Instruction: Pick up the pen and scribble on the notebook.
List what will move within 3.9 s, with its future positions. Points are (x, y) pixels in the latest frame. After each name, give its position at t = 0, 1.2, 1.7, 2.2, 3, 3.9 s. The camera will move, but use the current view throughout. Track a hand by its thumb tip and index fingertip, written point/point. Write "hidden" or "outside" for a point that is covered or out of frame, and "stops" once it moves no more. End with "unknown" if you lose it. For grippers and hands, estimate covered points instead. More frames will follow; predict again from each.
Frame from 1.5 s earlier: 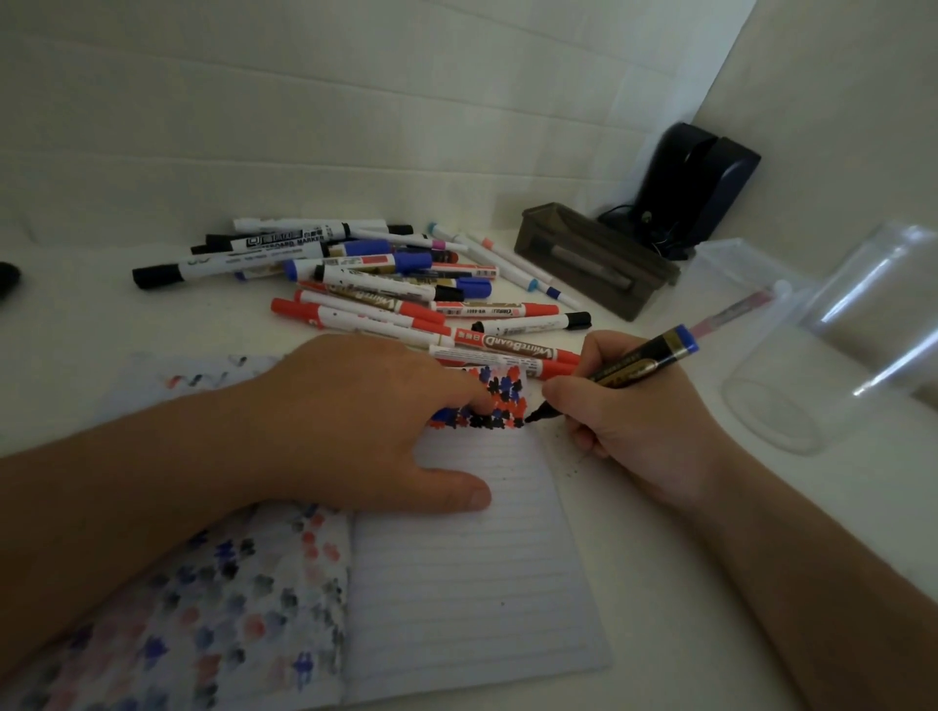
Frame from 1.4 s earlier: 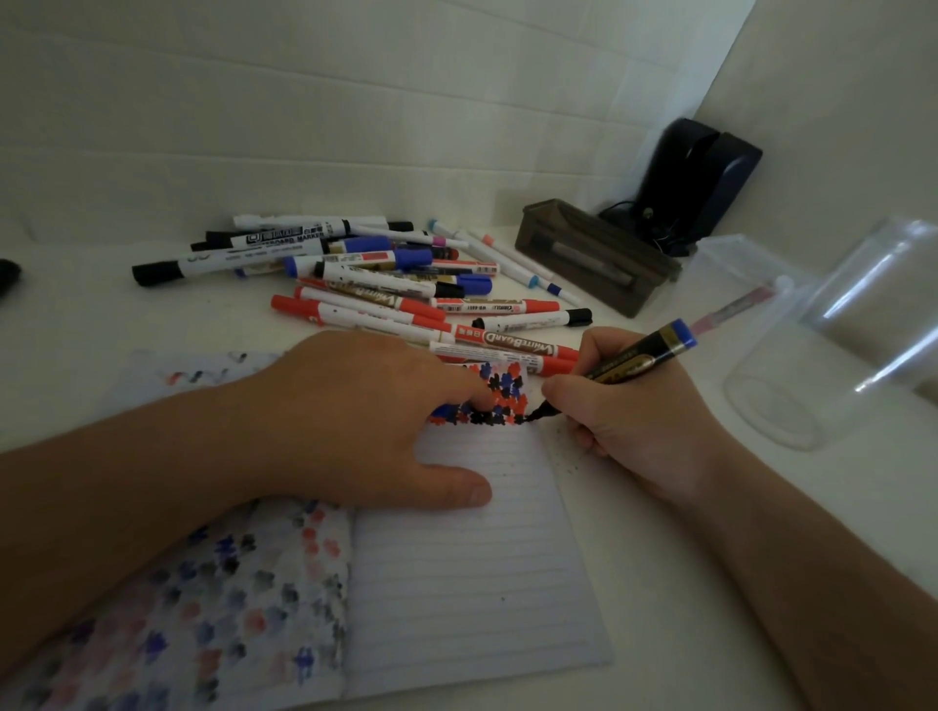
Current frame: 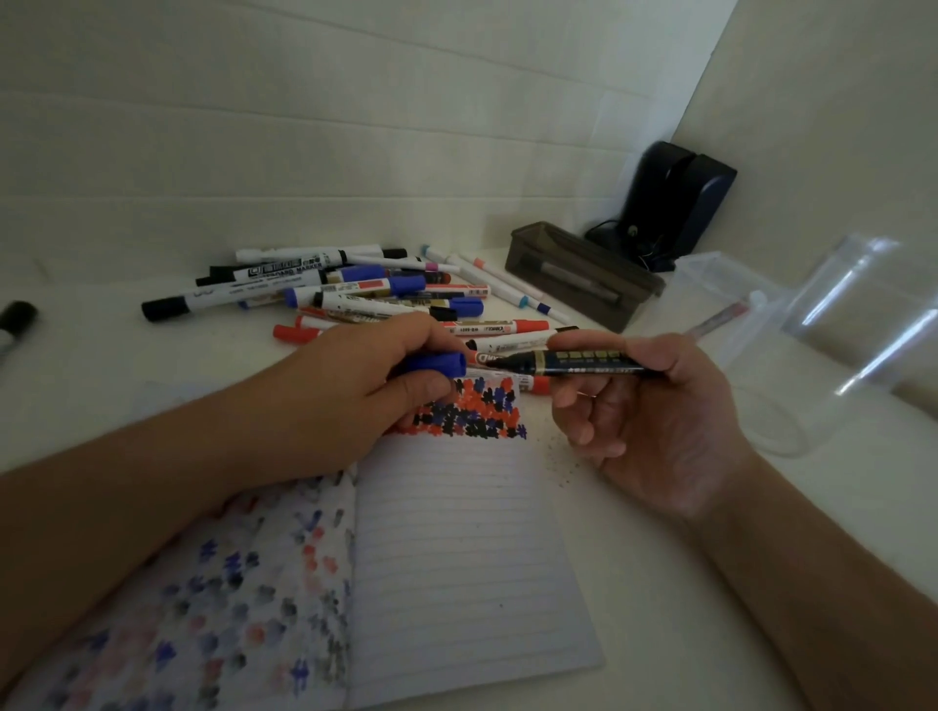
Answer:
black and gold marker with blue cap: (575, 361) (868, 258) (809, 375) stops
white whiteboard marker with bold print and black cap: (384, 308) (384, 308) (384, 308) (384, 308) (409, 260) (488, 331)
left hand: (445, 377)/(473, 360) (479, 412)/(511, 329) (442, 407)/(461, 397) (344, 321)/(364, 293) (358, 248)/(360, 238) (454, 362)/(466, 333)
right hand: (616, 352)/(550, 356) (913, 285)/(929, 281) outside (510, 308)/(495, 295) (454, 310)/(456, 241) (463, 302)/(452, 300)

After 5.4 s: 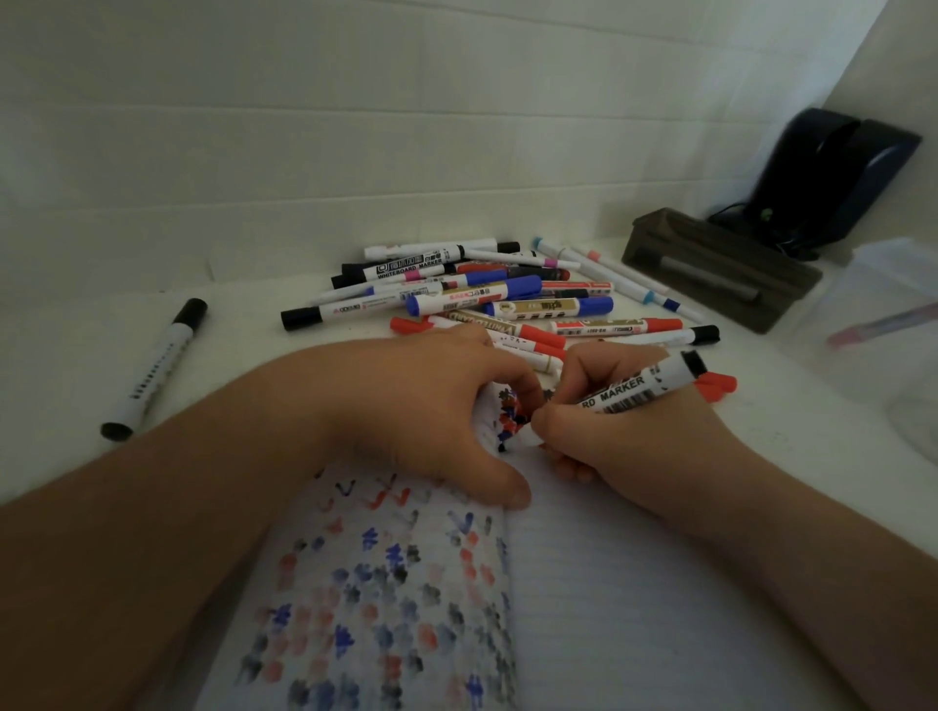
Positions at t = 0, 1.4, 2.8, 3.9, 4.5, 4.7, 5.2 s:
white whiteboard marker with bold print and black cap: (616, 396) (727, 306) (600, 336) (707, 275) stops
white marker with black cap: (663, 339) hidden hidden (649, 332) (652, 339) (649, 346) (668, 366)
left hand: (542, 503)/(559, 404) (484, 323)/(513, 297) (551, 331)/(563, 331) (497, 325)/(517, 317) (596, 358)/(576, 362) (599, 363)/(578, 376) (543, 481)/(525, 418)
right hand: (537, 420)/(558, 424) (663, 298)/(668, 287) (599, 340)/(600, 331) (677, 336)/(657, 322) (586, 321)/(615, 352) (584, 333)/(610, 356) (607, 383)/(599, 377)

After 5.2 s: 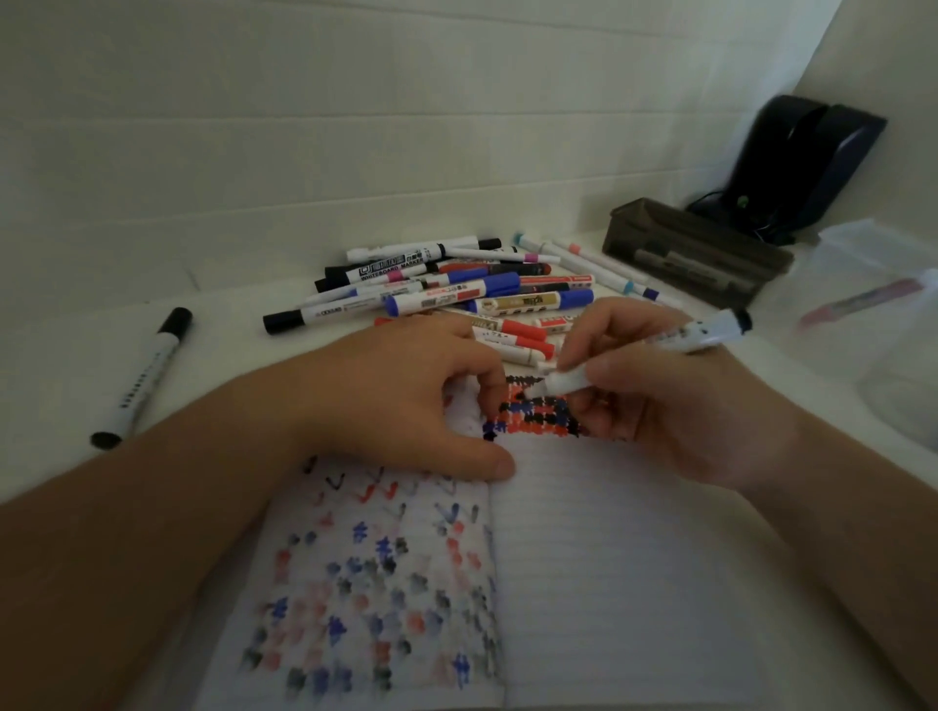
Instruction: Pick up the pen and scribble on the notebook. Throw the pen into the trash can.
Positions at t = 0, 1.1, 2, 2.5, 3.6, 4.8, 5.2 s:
white marker with black cap: (638, 353) (603, 380) (606, 380) (617, 319) (548, 337) outside outside
left hand: (524, 471)/(506, 411) (518, 472)/(522, 406) (520, 473)/(523, 408) (490, 359)/(507, 328) (512, 327)/(507, 314) outside outside
right hand: (579, 372)/(572, 367) (519, 408)/(546, 412) (519, 405)/(549, 413) (645, 306)/(615, 309) (550, 349)/(552, 341) outside outside

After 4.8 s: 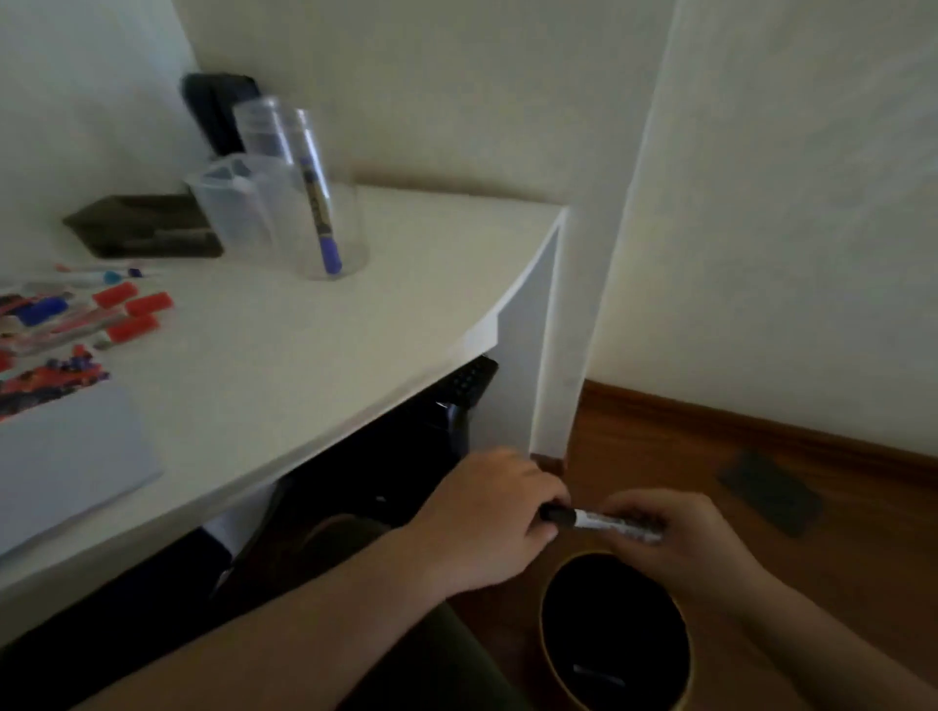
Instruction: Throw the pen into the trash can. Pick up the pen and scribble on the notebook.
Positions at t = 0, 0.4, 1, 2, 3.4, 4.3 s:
white marker with black cap: (598, 522) (640, 593) hidden hidden hidden hidden
red and gold whiteboard marker: (91, 343) (75, 339) (54, 333) outside outside outside
left hand: (560, 521)/(567, 497) (613, 570)/(622, 543) (7, 361)/(19, 352) outside outside outside
right hand: (601, 540)/(593, 526) (642, 607)/(634, 550) (68, 336)/(15, 328) outside outside outside

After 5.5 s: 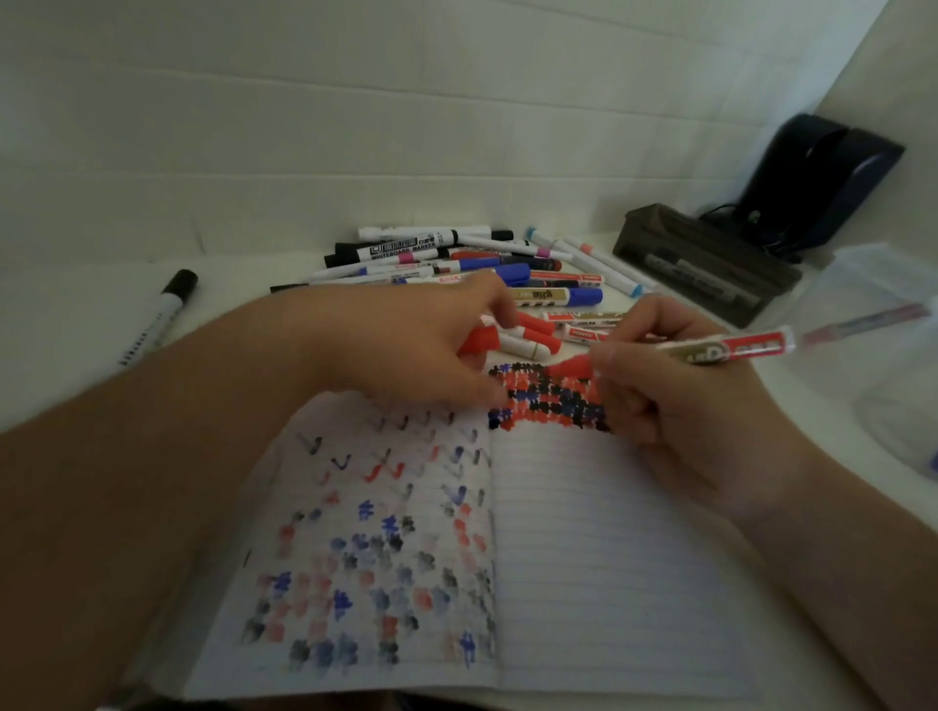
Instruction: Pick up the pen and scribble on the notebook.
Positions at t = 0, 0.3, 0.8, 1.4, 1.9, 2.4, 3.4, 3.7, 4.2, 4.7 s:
red and gold whiteboard marker: (677, 353) (623, 317) (582, 329) (621, 331) (809, 363) (842, 344) (903, 307) stops
white retractable marker with red button: (510, 343) (510, 343) (510, 343) (510, 343) (510, 343) (508, 346) (598, 324) (614, 310) (620, 334) (618, 248)
left hand: (512, 397)/(523, 338) (512, 310)/(540, 299) (533, 324)/(570, 312) (599, 310)/(597, 325) (651, 440)/(783, 377) (537, 350)/(554, 340) (612, 324)/(635, 308) (578, 322)/(589, 308) (586, 337)/(605, 320) (548, 316)/(554, 250)
right hand: (578, 358)/(619, 364) (696, 310)/(638, 299) (639, 318)/(634, 319) (657, 323)/(635, 326) (928, 380)/(905, 378) (934, 250)/outside (592, 302)/(559, 287) (637, 266)/(594, 284) (596, 303)/(575, 288) (608, 366)/(617, 209)

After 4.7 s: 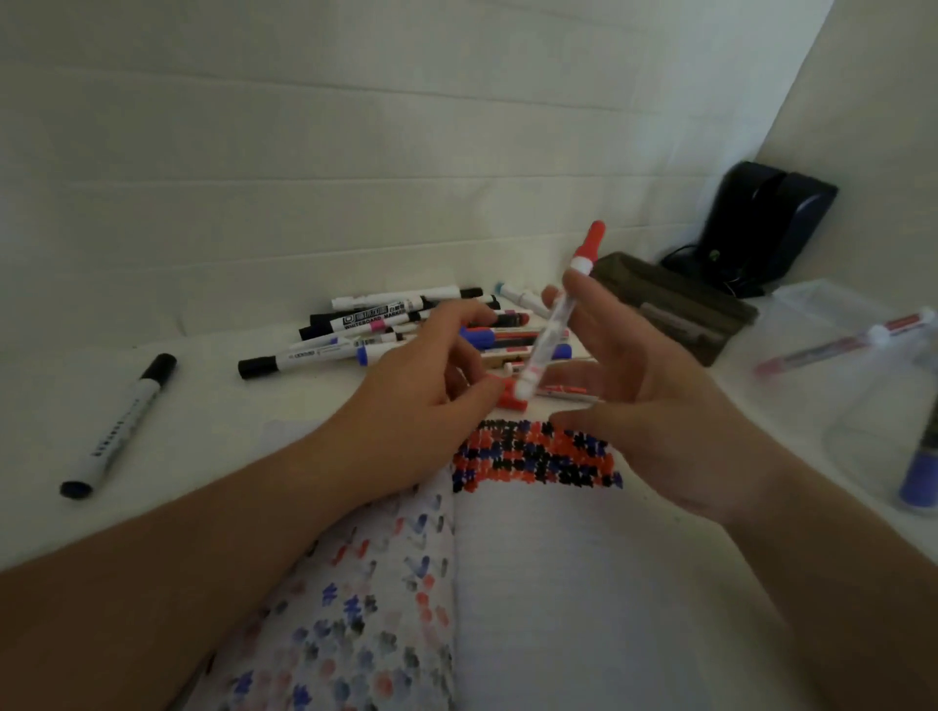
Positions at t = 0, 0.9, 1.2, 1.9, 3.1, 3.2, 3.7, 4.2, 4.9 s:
white retractable marker with red button: (558, 312) (697, 399) (685, 402) (567, 444) (549, 456) (552, 453) (549, 451) (605, 412) (607, 395)
left hand: (503, 377)/(503, 316) (503, 414)/(528, 404) (502, 418)/(526, 408) (501, 465)/(519, 450) (486, 472)/(498, 462) (488, 473)/(502, 461) (487, 474)/(498, 465) (466, 427)/(499, 444) (480, 436)/(507, 442)
right hand: (562, 423)/(554, 277) (712, 315)/(742, 357) (707, 304)/(700, 312) (508, 454)/(537, 447) (494, 466)/(514, 475) (499, 459)/(515, 467) (499, 457)/(514, 467) (575, 377)/(595, 375) (569, 341)/(573, 302)

